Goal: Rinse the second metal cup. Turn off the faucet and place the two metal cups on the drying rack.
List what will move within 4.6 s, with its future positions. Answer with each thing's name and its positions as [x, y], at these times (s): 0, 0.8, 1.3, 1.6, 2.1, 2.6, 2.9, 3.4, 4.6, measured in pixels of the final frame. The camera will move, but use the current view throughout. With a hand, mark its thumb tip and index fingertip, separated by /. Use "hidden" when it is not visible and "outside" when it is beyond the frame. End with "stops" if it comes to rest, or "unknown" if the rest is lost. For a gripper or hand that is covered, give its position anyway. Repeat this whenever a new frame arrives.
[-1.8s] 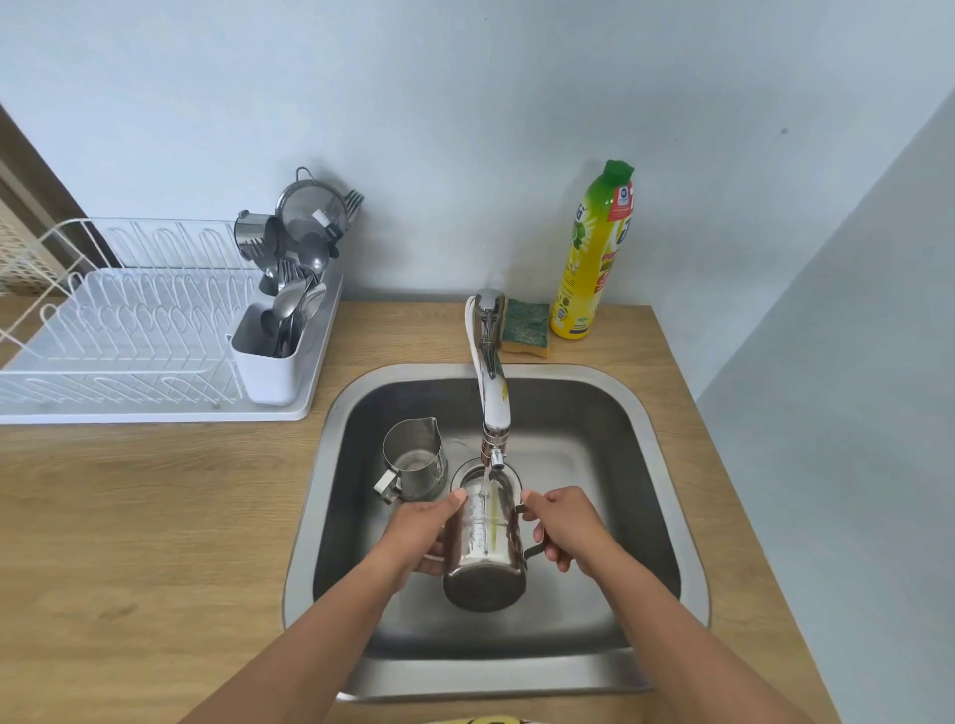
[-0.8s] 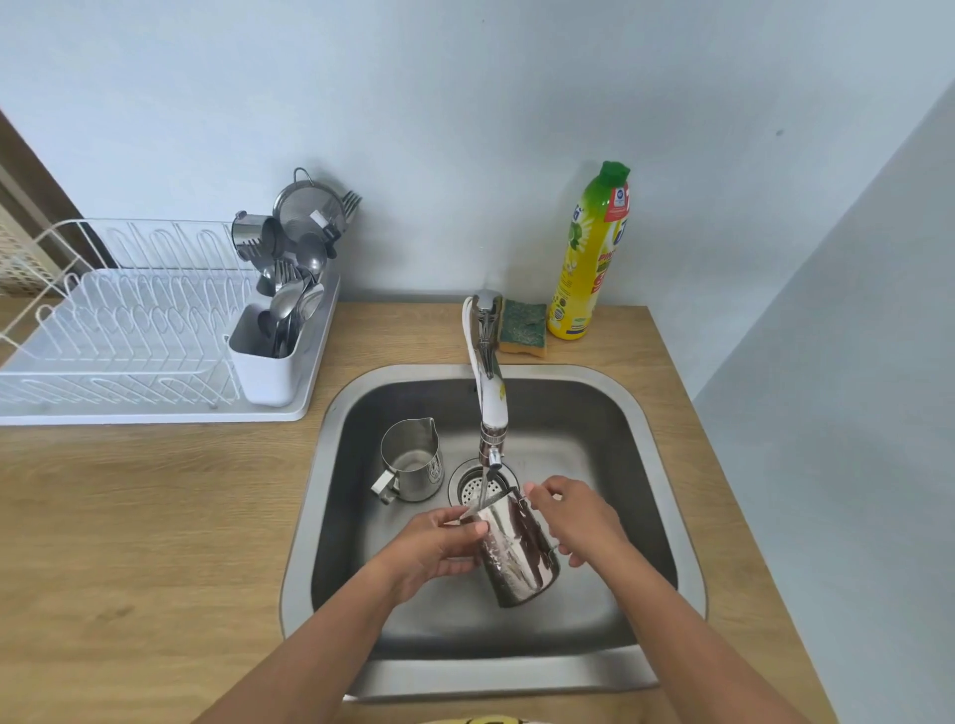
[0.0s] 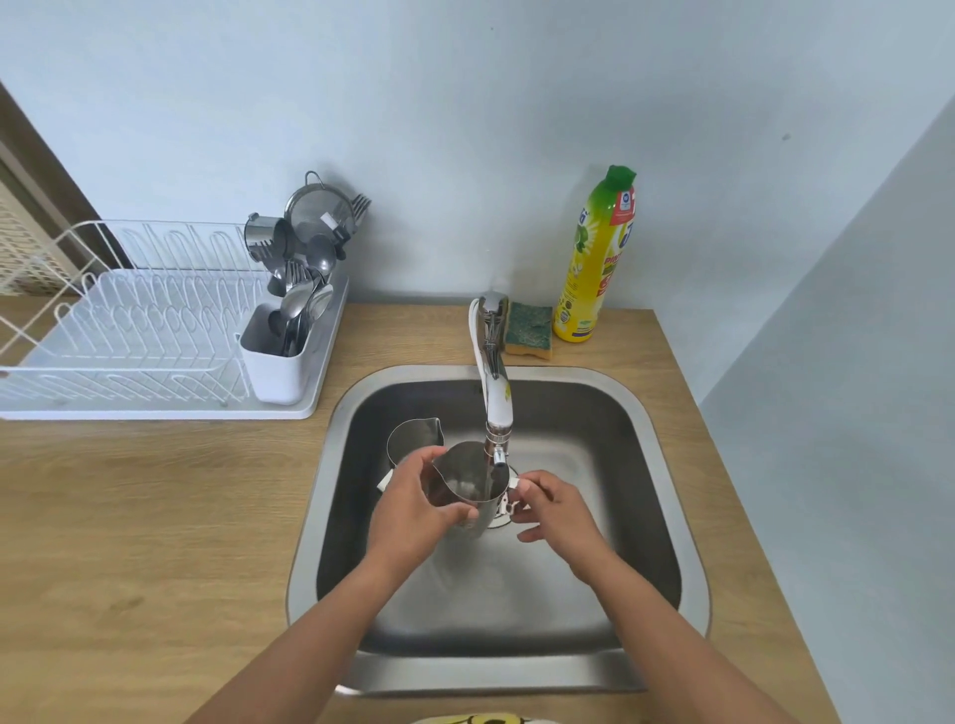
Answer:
large metal cup: [470, 488] [481, 501] [486, 513] [486, 515] [483, 540] [486, 548] [484, 551] [489, 546] [502, 533]
left hand: [481, 512]/[449, 451] [483, 522]/[447, 473] [489, 522]/[451, 478] [489, 517]/[452, 476] [470, 513]/[462, 512] [469, 495]/[471, 521] [467, 492]/[465, 525] [471, 498]/[465, 518] [432, 398]/[417, 362]
right hand: [524, 484]/[512, 492] [530, 475]/[521, 484] [533, 476]/[526, 487] [532, 478]/[526, 489] [527, 495]/[519, 504] [527, 495]/[525, 522] [529, 501]/[529, 529] [535, 501]/[528, 525] [552, 490]/[542, 512]

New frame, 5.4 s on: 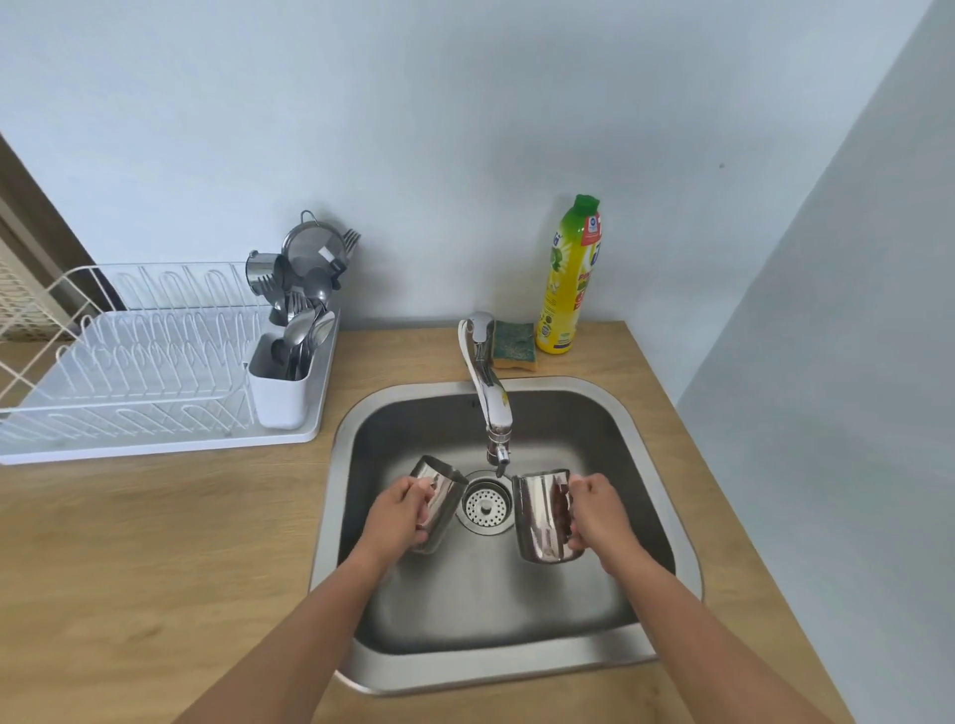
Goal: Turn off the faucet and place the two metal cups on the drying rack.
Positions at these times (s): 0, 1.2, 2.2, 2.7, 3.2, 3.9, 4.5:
large metal cup: [545, 517] [562, 516] [576, 532] [533, 582] [405, 540] [131, 299] [170, 307]
small metal cup: [433, 502] [425, 491] [409, 525] [379, 566] [207, 584] outside [12, 300]
left hand: [423, 483]/[431, 501] [414, 543]/[423, 535] [406, 585]/[419, 570] [361, 539]/[371, 549] [169, 566]/[193, 570] outside [11, 368]/[31, 369]
right hand: [577, 477]/[572, 495] [566, 581]/[551, 562] [571, 606]/[556, 588] [570, 571]/[564, 593] [451, 527]/[431, 552] [136, 351]/[133, 362] [188, 362]/[191, 354]

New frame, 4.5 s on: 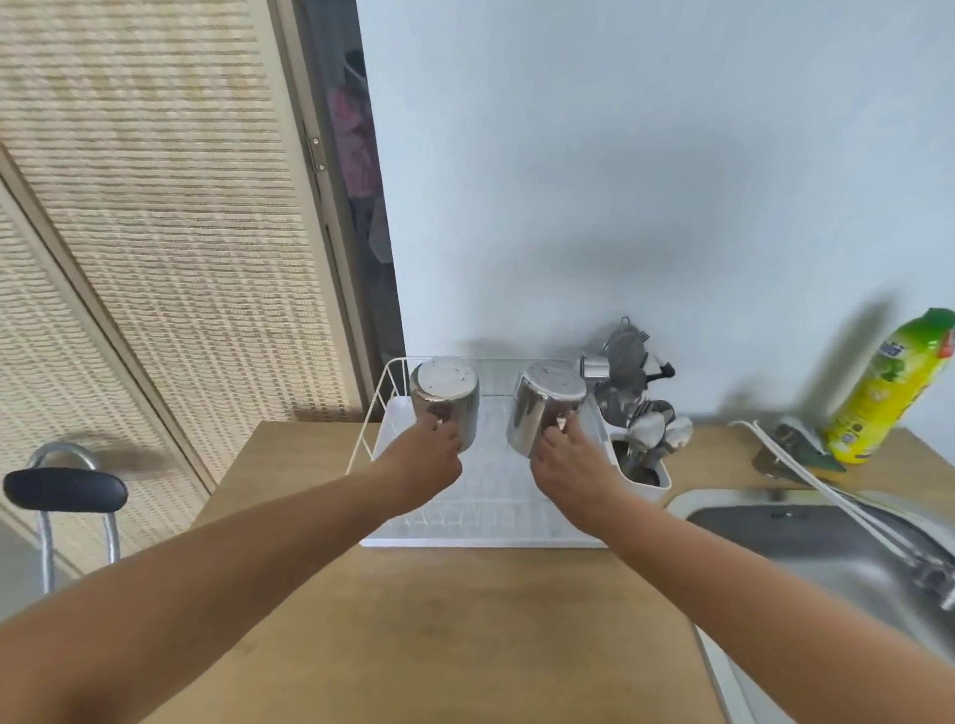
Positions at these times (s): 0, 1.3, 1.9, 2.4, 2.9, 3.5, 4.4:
large metal cup: [545, 408] [526, 431] [529, 400] [520, 416] [522, 416] [517, 445] [518, 439]
small metal cup: [445, 400] [448, 430] [451, 440] [451, 440] [451, 440] [450, 440] [450, 421]
left hand: [421, 459]/[427, 460] [442, 469]/[477, 446] [458, 454]/[433, 393] [458, 453]/[432, 391] [459, 454]/[431, 392] [460, 454]/[433, 392] [470, 432]/[435, 375]
right hand: [569, 463]/[558, 453] [526, 437]/[530, 386] [521, 399]/[532, 364] [516, 411]/[525, 386] [517, 423]/[525, 384] [517, 456]/[521, 402] [505, 435]/[520, 392]

